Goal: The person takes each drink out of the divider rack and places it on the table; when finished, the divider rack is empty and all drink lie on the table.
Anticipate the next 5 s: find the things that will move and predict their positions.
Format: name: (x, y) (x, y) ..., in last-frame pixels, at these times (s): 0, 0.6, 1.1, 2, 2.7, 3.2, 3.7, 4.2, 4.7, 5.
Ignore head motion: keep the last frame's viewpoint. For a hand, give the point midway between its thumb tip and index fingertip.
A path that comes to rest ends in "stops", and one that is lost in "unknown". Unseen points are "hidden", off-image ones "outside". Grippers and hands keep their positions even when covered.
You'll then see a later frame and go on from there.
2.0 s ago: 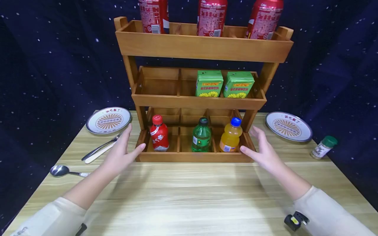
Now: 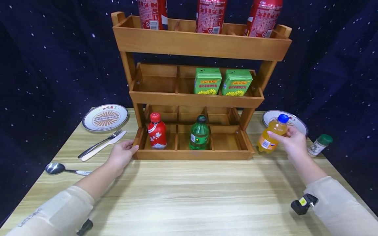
green soda bottle: (200, 134) (200, 134) (200, 134) (201, 134) (204, 131) (252, 128) (279, 146) (277, 155) stops
right hand: (268, 130) (267, 132) (280, 114) (195, 132) (198, 130) (245, 128) (271, 144) (271, 152) stops

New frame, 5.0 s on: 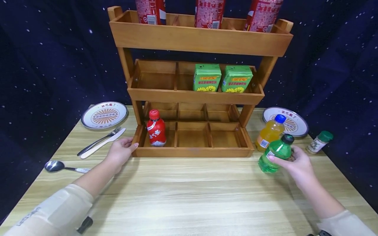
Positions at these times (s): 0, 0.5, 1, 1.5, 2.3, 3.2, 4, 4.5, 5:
red drink bottle with red cap: (156, 128) (156, 128) (156, 128) (156, 129) (195, 123) (251, 153) stops
right hand: (273, 150) (254, 122) (168, 127) (152, 129) (192, 121) (245, 148) (251, 129) (248, 75) (233, 79)

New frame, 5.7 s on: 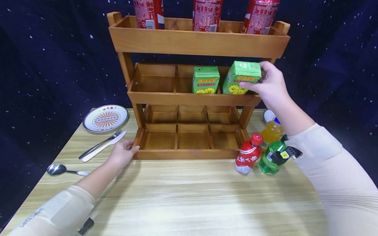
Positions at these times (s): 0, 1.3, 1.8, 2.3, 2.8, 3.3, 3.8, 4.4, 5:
green tea carton: (242, 78) (217, 160) stops
green tea carton: (206, 80) (206, 80) (206, 80) (206, 80) (206, 80) (208, 80) (203, 91) (181, 159) (179, 163)
right hand: (240, 77) (215, 157) (215, 155) (217, 94) (203, 80) (205, 79) (203, 89) (179, 156) (178, 158)

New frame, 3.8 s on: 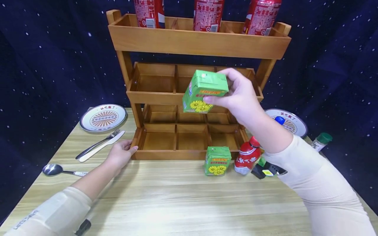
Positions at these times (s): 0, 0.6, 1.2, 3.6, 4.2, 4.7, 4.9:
green tea carton: (204, 92) (181, 160) (179, 164) stops
red cola can: (262, 16) (262, 16) (262, 16) hidden (173, 151) (142, 172) (138, 174)
right hand: (204, 90) (178, 157) (177, 159) unknown

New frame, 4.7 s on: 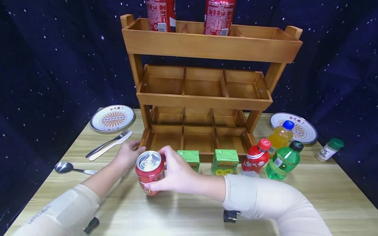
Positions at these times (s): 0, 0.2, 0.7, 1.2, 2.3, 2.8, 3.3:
right hand: (149, 170) (144, 170) (147, 166) (153, 143) (214, 13) unknown

